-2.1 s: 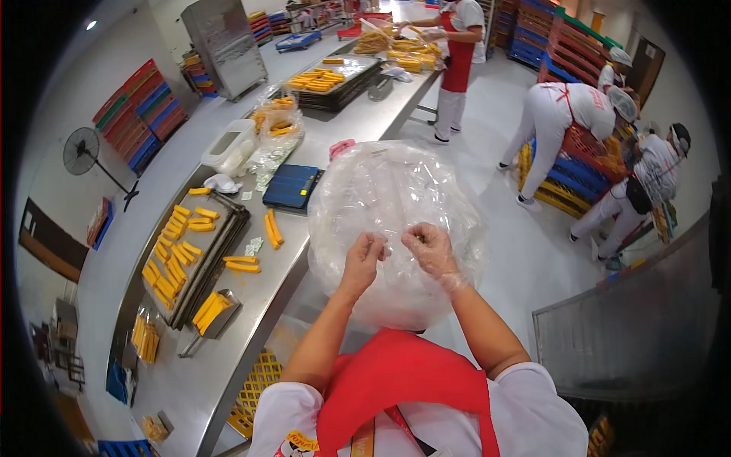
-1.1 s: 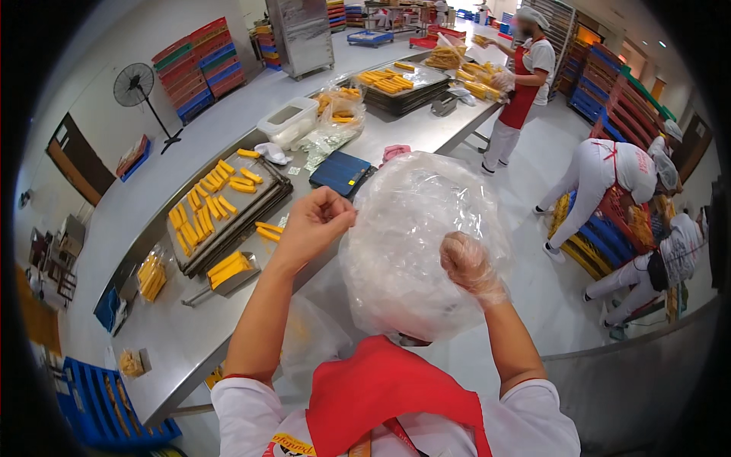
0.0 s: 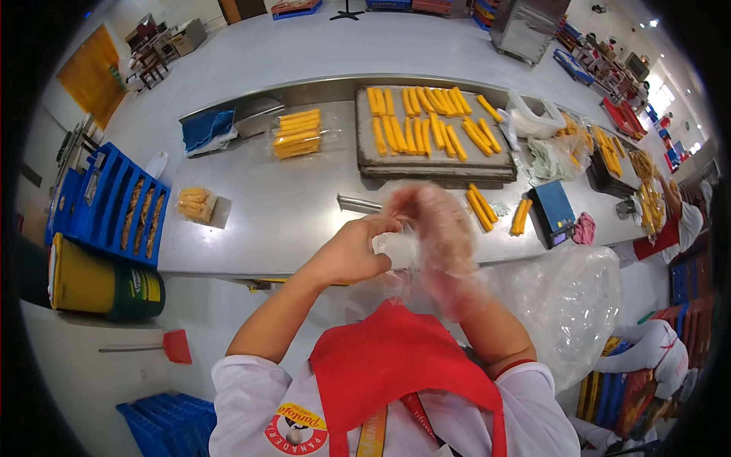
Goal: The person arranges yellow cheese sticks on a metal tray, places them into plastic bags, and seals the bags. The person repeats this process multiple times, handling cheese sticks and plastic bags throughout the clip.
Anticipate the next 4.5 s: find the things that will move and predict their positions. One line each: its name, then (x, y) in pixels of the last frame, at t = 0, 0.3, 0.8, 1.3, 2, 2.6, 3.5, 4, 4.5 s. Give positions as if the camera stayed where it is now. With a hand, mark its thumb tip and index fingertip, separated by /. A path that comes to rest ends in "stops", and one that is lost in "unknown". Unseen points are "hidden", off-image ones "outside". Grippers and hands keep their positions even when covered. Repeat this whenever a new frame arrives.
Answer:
metal scoop: (421, 214) (421, 214) (427, 222) (376, 240) (382, 225) (384, 224) (407, 221) (419, 221) (387, 229)
small clear plastic bag: (396, 242) (289, 197) (292, 193) (320, 190) (314, 202) (334, 215) (337, 222) (327, 205) (301, 156)
bunch of yellow cheese sticks: (427, 209) (427, 209) (431, 216) (370, 234) (376, 220) (364, 218) (335, 221) (326, 204) (300, 156)
left hand: (379, 259)/(395, 226) (263, 215)/(286, 178) (304, 217)/(313, 193) (318, 225)/(339, 201) (356, 229)/(354, 209) (314, 211)/(312, 202) (385, 239)/(387, 214) (319, 215)/(323, 192) (388, 210)/(357, 186)
right hand: (426, 191)/(401, 202) (393, 218)/(378, 225) (417, 236)/(403, 243) (401, 257)/(398, 266) (391, 238)/(393, 202) (374, 240)/(364, 210) (424, 222)/(424, 197) (451, 219)/(449, 201) (405, 227)/(400, 231)

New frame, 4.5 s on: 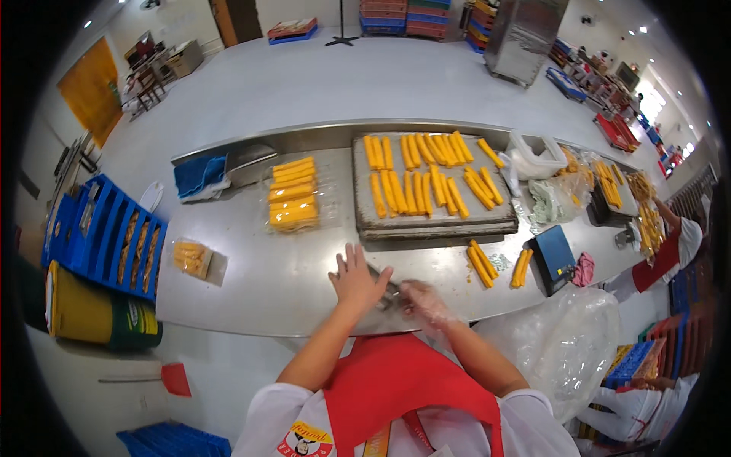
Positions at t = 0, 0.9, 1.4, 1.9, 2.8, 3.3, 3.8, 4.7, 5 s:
metal scoop: (385, 290) (345, 283) (348, 279) (350, 278) (351, 282) (379, 282) (396, 271) (389, 272) (388, 270)
bunch of yellow cheese sticks: (450, 149) (450, 149) (450, 149) (448, 150) (372, 277) (386, 281) (402, 271) stops
yellow cheese stick: (519, 267) (519, 267) (519, 267) (519, 267) (519, 267) (519, 267) (511, 262) (456, 256) (399, 273)
yellow cheese stick: (525, 268) (525, 268) (525, 268) (525, 268) (525, 268) (525, 268) (519, 261) (497, 246) (500, 245)
left hand: (386, 272)/(353, 246) (357, 302)/(340, 276) (356, 302)/(342, 275) (355, 300)/(342, 278) (362, 301)/(348, 289) (379, 301)/(370, 283) (394, 287)/(392, 264) (385, 292)/(382, 261) (385, 290)/(386, 265)
right hand: (403, 287)/(398, 288) (448, 170)/(459, 154) (466, 156)/(472, 149) (449, 165)/(461, 163) (390, 261)/(400, 272) (478, 276)/(479, 277) (507, 276)/(513, 277) (474, 268)/(473, 260) (415, 277)/(413, 270)

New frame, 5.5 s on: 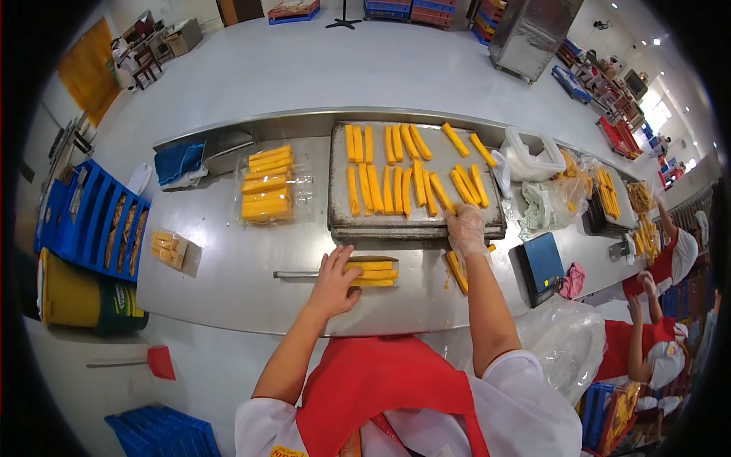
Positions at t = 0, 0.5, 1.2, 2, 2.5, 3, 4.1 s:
yellow cheese stick: (442, 194) (392, 266) (371, 266) hidden hidden hidden hidden
yellow cheese stick: (429, 193) (429, 193) (429, 193) (392, 278) (389, 278) (372, 280) hidden
handful of yellow cheese sticks: (397, 191) (397, 191) (397, 191) (397, 191) (397, 191) (397, 191) (376, 163)
left hand: (358, 292)/(359, 274) (355, 293)/(358, 274) (355, 291)/(357, 274) (356, 291)/(358, 272) (355, 290)/(358, 271) (363, 295)/(353, 249) (367, 297)/(361, 251)
right hand: (452, 211)/(460, 207) (418, 265)/(417, 259) (406, 252)/(402, 243) (419, 276)/(418, 268) (412, 282)/(409, 272) (402, 250)/(395, 242) (375, 177)/(380, 175)

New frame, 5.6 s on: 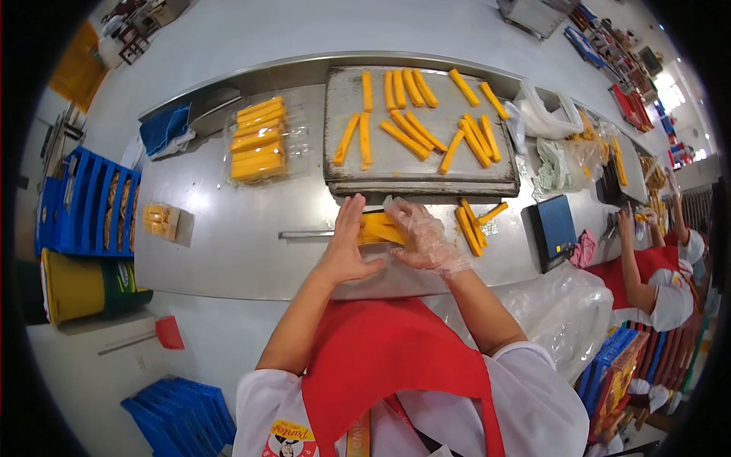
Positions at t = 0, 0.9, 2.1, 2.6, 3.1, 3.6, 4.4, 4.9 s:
metal scoop: (372, 230) (374, 229) (370, 231) (373, 227) (375, 231) (373, 240) (371, 243) (363, 247)
bunch of yellow cheese sticks: (380, 230) (381, 228) (385, 231) (387, 227) (380, 231) (383, 243) (380, 245) (371, 249)
handful of yellow cheese sticks: (383, 226) (385, 223) (393, 226) (389, 225) (380, 230) (382, 240) (380, 242) (371, 248)
left hand: (379, 260)/(361, 199) (367, 252)/(367, 220) (363, 225)/(361, 205) (360, 235)/(359, 221) (351, 235)/(355, 223) (361, 245)/(365, 231) (368, 250)/(367, 234) (354, 252)/(353, 241)
right hand: (400, 250)/(393, 211) (418, 241)/(406, 232) (427, 209)/(421, 208) (443, 200)/(438, 199) (416, 227)/(417, 234) (427, 219)/(423, 198) (403, 230)/(411, 237) (420, 224)/(417, 207)

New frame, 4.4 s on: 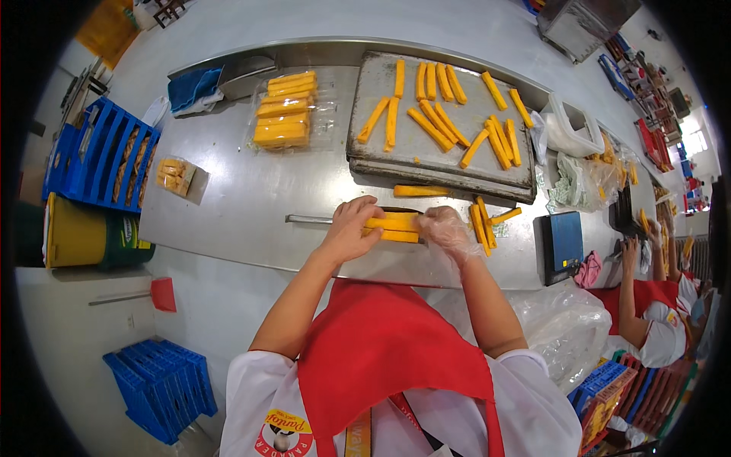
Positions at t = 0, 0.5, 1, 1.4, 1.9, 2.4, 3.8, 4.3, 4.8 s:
metal scoop: (383, 225) (373, 228) (365, 228) (366, 230) (369, 229) (391, 222) (407, 220) stops
bunch of yellow cheese sticks: (392, 227) (382, 230) (374, 231) (375, 232) (378, 233) (399, 221) (411, 218) stops
handful of yellow cheese sticks: (392, 225) (382, 229) (374, 230) (375, 231) (378, 232) (399, 222) (412, 220) stops
yellow cheese stick: (420, 191) (411, 209) (413, 213) (402, 214) (406, 223) (400, 212) (411, 208) stops
left hand: (378, 232)/(379, 216) (364, 232)/(365, 222) (357, 232)/(358, 222) (359, 234)/(359, 223) (362, 230)/(358, 200) (362, 224)/(342, 180) (310, 164)/(307, 152) (515, 288)/(532, 281) (522, 355)/(523, 357)
right hand: (416, 217)/(423, 227) (434, 215)/(433, 198) (434, 215)/(428, 211) (425, 223)/(424, 222) (427, 233)/(429, 223) (433, 234)/(430, 212) (535, 243)/(532, 248) (512, 358)/(510, 349) (504, 412)/(513, 408)

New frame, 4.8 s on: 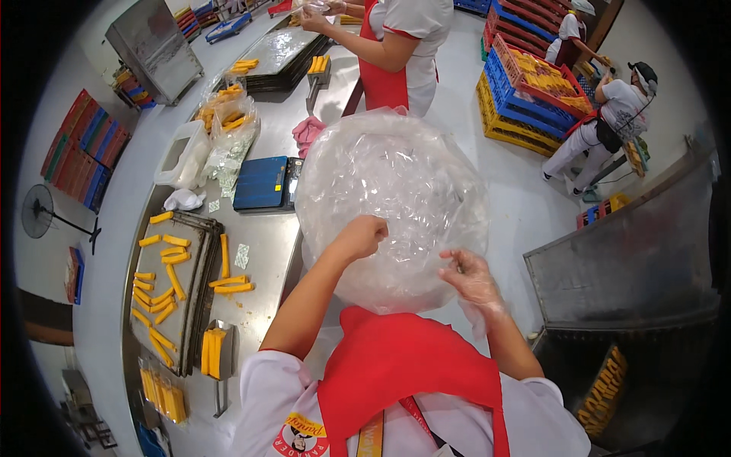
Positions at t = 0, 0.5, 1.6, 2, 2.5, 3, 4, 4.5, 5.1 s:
metal scoop: (218, 352) (218, 352) (218, 352) (218, 352) (218, 352) (218, 352) (218, 352) (218, 352) (242, 368)
bunch of yellow cheese sticks: (212, 352) (212, 352) (212, 352) (212, 352) (212, 352) (212, 352) (212, 352) (213, 353) (238, 369)
handful of yellow cheese sticks: (214, 352) (214, 352) (214, 352) (214, 352) (214, 352) (214, 352) (214, 352) (214, 353) (239, 370)
yellow cheese stick: (206, 352) (206, 352) (206, 352) (206, 352) (206, 352) (206, 352) (206, 352) (206, 352) (231, 363)
small clear plastic bag: (405, 242) (364, 219) (369, 253) (300, 313) (220, 380) (193, 446) (206, 418) (195, 413) (193, 415)
left hand: (378, 238)/(384, 234) (323, 239)/(320, 229) (323, 280)/(323, 277) (283, 352)/(269, 324) (224, 423)/(196, 395) outside/(171, 445) (235, 423)/(218, 410) (217, 418)/(209, 402) (211, 421)/(195, 400)
right hand: (437, 273)/(440, 256) (410, 202)/(410, 206) (418, 211)/(419, 216) (319, 264)/(318, 267) (236, 337)/(228, 328) (202, 406)/(201, 398) (244, 413)/(234, 411) (221, 360)/(225, 364) (273, 354)/(270, 349)

